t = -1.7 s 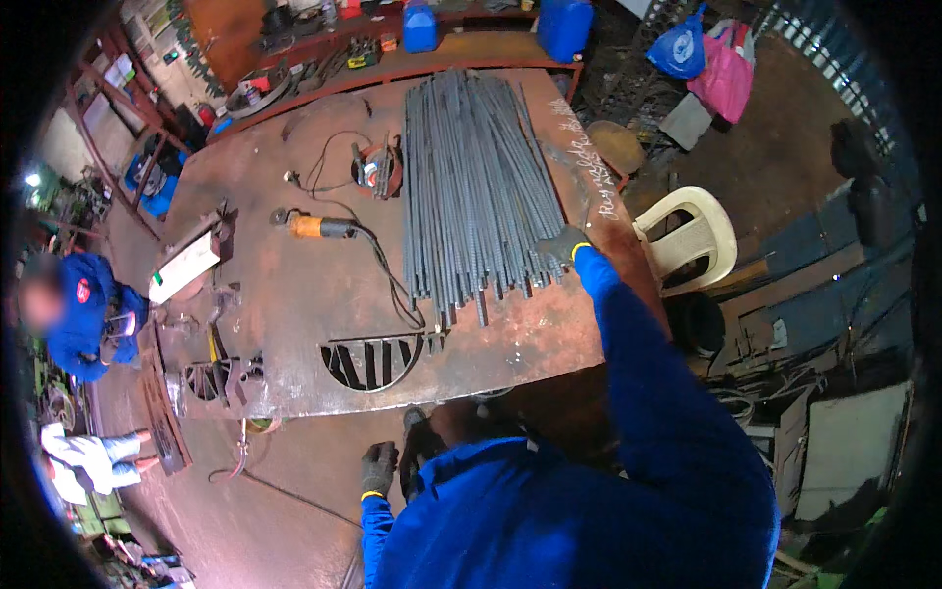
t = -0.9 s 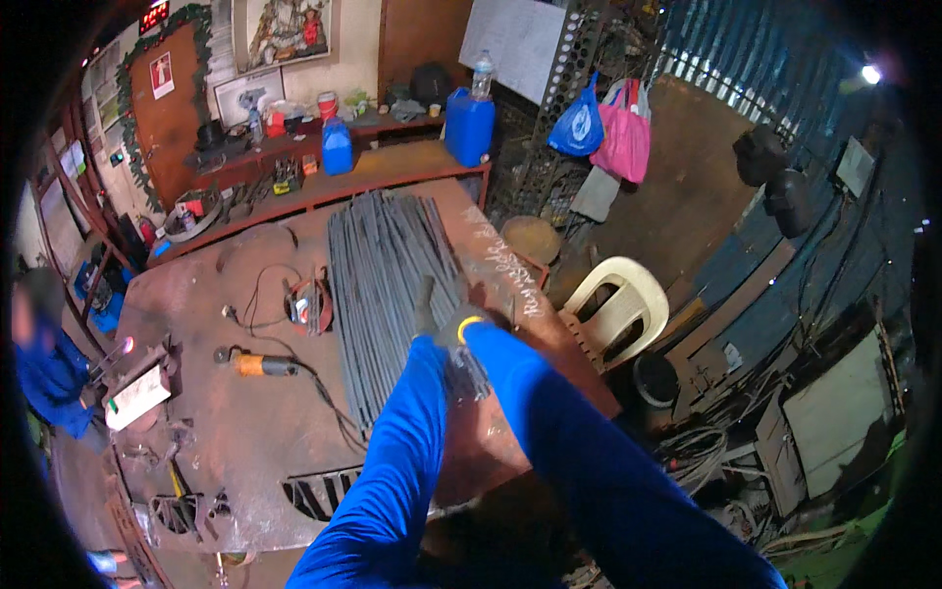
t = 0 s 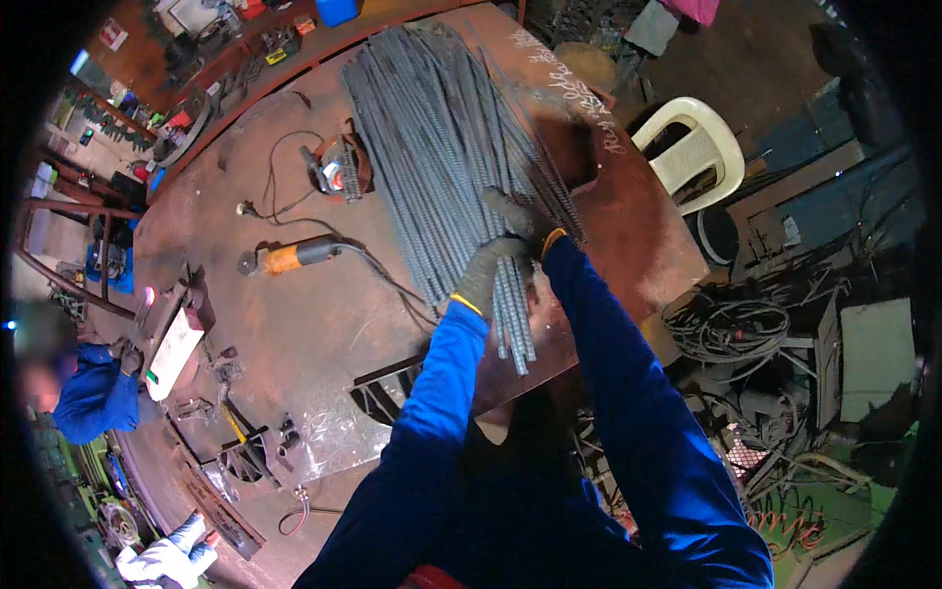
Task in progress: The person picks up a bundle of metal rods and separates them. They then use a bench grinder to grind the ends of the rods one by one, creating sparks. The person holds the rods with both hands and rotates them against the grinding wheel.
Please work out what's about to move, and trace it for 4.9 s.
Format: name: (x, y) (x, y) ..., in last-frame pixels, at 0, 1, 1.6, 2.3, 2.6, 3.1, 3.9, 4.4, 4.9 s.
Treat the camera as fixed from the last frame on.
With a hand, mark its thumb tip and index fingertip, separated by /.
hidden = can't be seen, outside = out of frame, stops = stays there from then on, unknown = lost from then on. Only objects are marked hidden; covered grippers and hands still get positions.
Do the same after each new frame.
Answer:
bundle of ribbed steel rods: (496, 236) (560, 422) (562, 395) (564, 434) (590, 435) (577, 419) (596, 553) outside outside
ribbed steel rod: hidden (609, 273) (609, 273) (597, 286) (585, 334) (549, 442) (563, 525) hidden hidden
left hand: (512, 248)/(526, 253) (532, 312)/(559, 325) (557, 316)/(584, 309) (584, 263)/(597, 272) (587, 315)/(601, 325) (575, 350)/(591, 360) (671, 469)/(686, 461) outside unknown
right hand: (507, 219)/(508, 204) (548, 472)/(550, 463) (530, 517)/(544, 501) (547, 554)/(556, 540) (580, 558)/(585, 544) (570, 552)/(577, 536) (539, 581)/(559, 571) outside outside

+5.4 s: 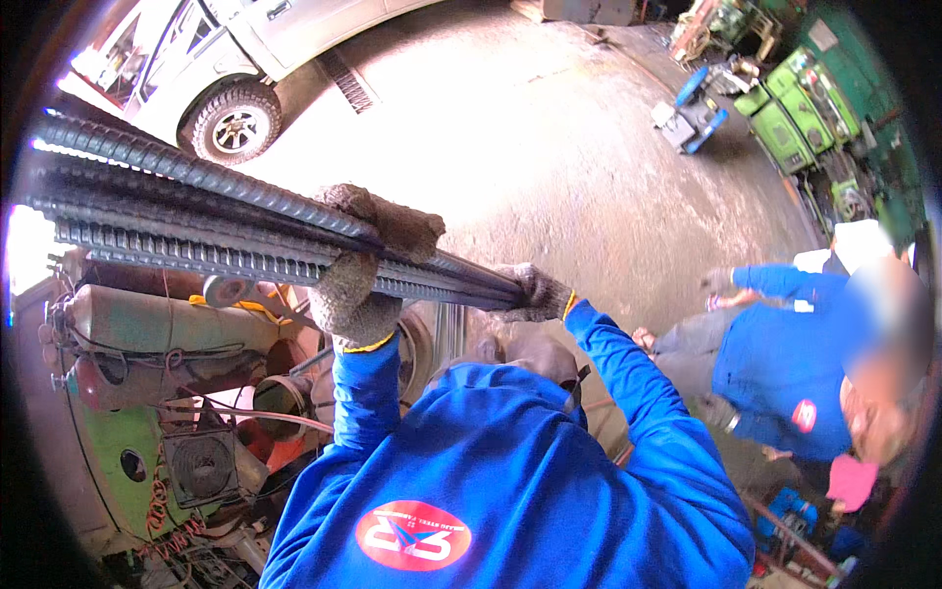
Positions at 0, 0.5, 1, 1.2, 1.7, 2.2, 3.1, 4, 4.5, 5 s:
bundle of ribbed steel rods: (331, 247) (334, 104) (396, 71) (431, 76) (441, 129) (446, 139) (421, 169) (362, 308) (364, 336) (351, 336)
left hand: (356, 258)/(362, 214) (411, 56)/(385, 49) (424, 52)/(391, 63) (439, 83)/(415, 83) (446, 122)/(425, 121) (423, 131)/(428, 126) (414, 161)/(400, 169) (362, 304)/(364, 312) (459, 208)/(471, 213) (479, 204)/(489, 209)
right hand: (497, 316)/(482, 289) (480, 94)/(436, 69) (402, 58)/(387, 51) (431, 84)/(419, 81) (445, 125)/(434, 129) (451, 123)/(437, 128) (422, 158)/(418, 168) (355, 314)/(351, 315) (331, 368)/(324, 367) (312, 353)/(309, 354)

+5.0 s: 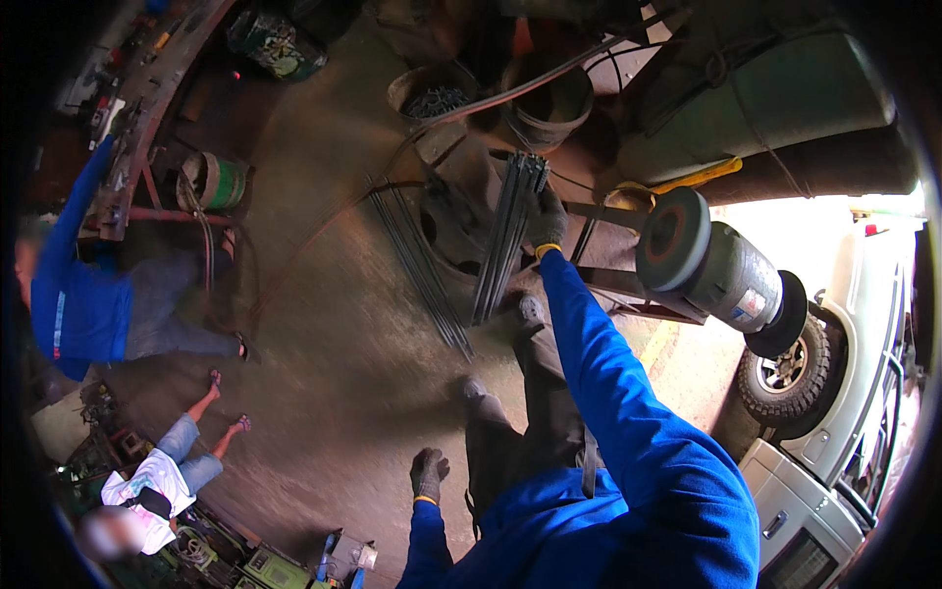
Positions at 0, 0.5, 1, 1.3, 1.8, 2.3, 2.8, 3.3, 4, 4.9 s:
bundle of ribbed steel rods: (506, 236) (504, 279) stops
ribbed steel rod: hidden hidden (522, 420) (588, 461) (774, 533) (694, 530) (753, 472) (761, 468) (768, 482) (763, 458)
left hand: (436, 454)/(431, 449) (438, 457)/(433, 452) (492, 445)/(486, 433) (561, 467)/(553, 439) (756, 565)/(754, 562) (731, 475)/(729, 485) (755, 376)/(753, 389) (747, 357)/(742, 374) (747, 345)/(741, 363) (766, 353)/(761, 376)
right hand: (527, 195)/(537, 189) (507, 264)/(512, 254) (521, 429)/(514, 417) (605, 516)/(603, 498) (688, 570)/(710, 558) (654, 588)/(644, 583) (746, 553)/(736, 550) (767, 538)/(766, 531) (780, 538)/(786, 530) (752, 545)/(747, 539)

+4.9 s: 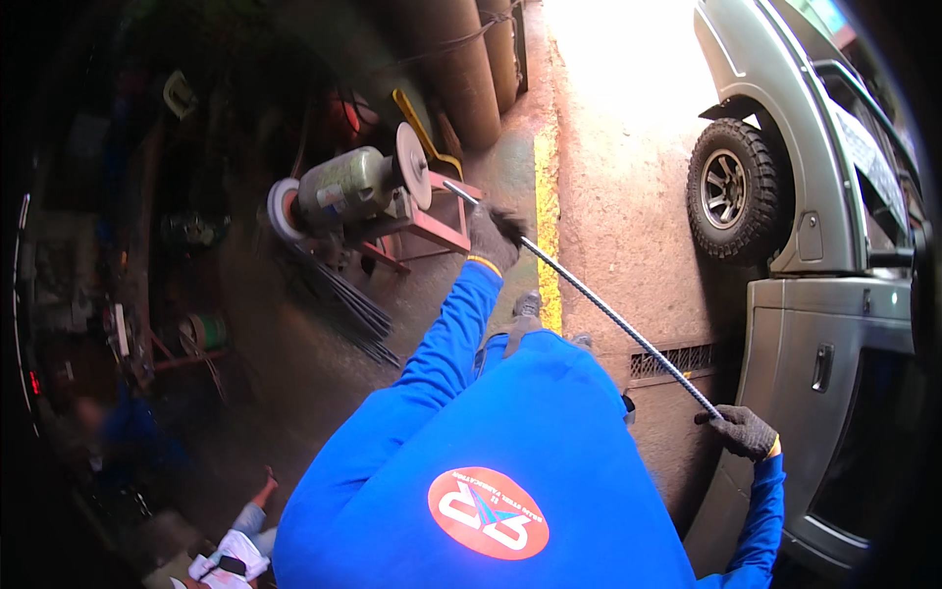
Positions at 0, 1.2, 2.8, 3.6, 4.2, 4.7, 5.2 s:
ribbed steel rod: (589, 294) (583, 297) (591, 291) (585, 234) (584, 202) (584, 211) (722, 219)
left hand: (492, 193)/(497, 216) (479, 192)/(471, 214) (513, 222)/(519, 239) (538, 180)/(562, 202) (484, 191)/(488, 204) (482, 193)/(486, 208) (751, 204)/(745, 178)
right hand: (713, 428)/(706, 420) (716, 426)/(725, 405) (724, 376)/(733, 370) (678, 272)/(684, 274) (705, 194)/(707, 192) (703, 213)/(706, 212) (678, 266)/(678, 278)

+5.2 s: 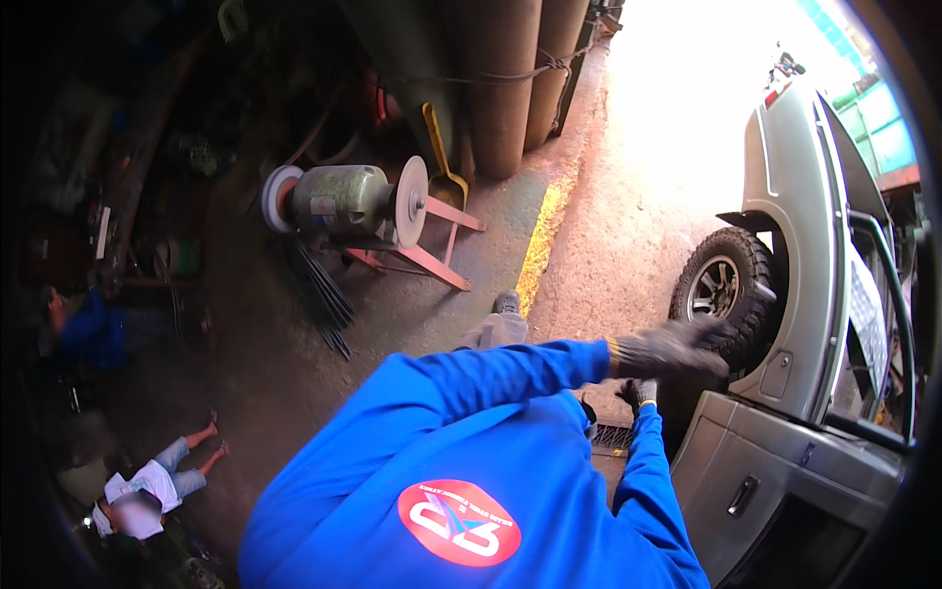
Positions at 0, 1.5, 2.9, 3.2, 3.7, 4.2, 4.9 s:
ribbed steel rod: (692, 346) (521, 402) (522, 402) (519, 402) (521, 415) (521, 395) (534, 342)
left hand: (715, 372)/(725, 336) (486, 296)/(494, 311) (440, 247)/(427, 271) (454, 260)/(441, 281) (442, 262)/(435, 281) (465, 262)/(450, 284) (506, 279)/(509, 291)
right hand: (638, 365)/(635, 374) (574, 507)/(553, 515) (591, 513)/(600, 515) (593, 516)/(602, 519) (598, 519)/(611, 518) (598, 503)/(594, 516) (637, 455)/(642, 443)

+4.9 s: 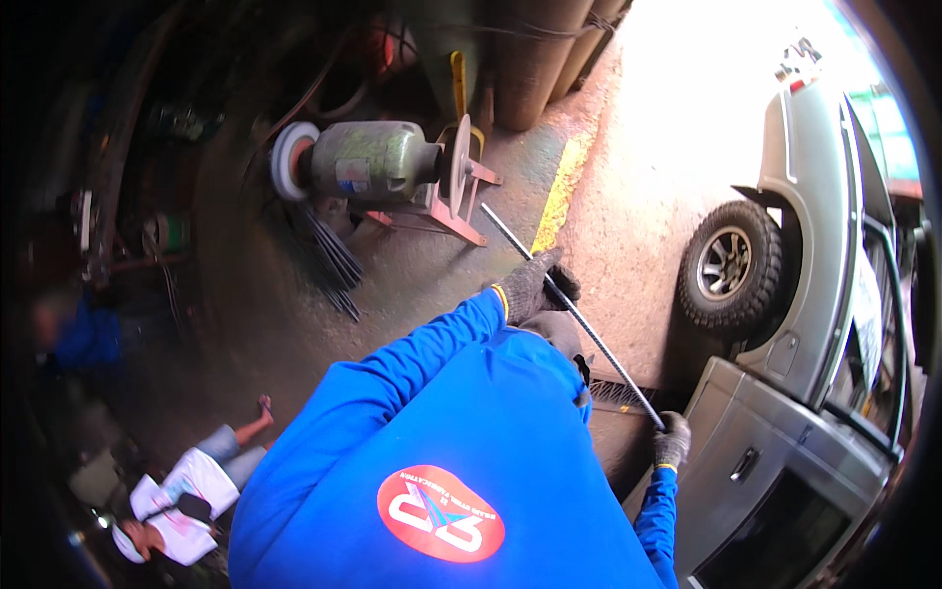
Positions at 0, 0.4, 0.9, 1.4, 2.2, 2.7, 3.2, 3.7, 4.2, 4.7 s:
ribbed steel rod: (577, 315) (597, 278) (605, 261) (605, 257) (629, 252) (583, 303) (543, 358) (554, 387) (601, 364) (636, 354)
left hand: (559, 253)/(564, 267) (550, 233)/(551, 241) (528, 217)/(539, 227) (561, 220)/(568, 227) (666, 254)/(675, 242) (513, 209)/(526, 228) (492, 234)/(500, 250) (486, 231)/(494, 247) (558, 262)/(556, 284) (676, 374)/(675, 366)
right hand: (662, 426)/(667, 415) (699, 346)/(688, 330) (707, 299)/(705, 291) (707, 310)/(697, 298) (658, 302)/(647, 306) (686, 409)/(668, 420) (610, 488)/(594, 494) (606, 495)/(607, 488) (668, 460)/(678, 451) (645, 398)/(649, 392)

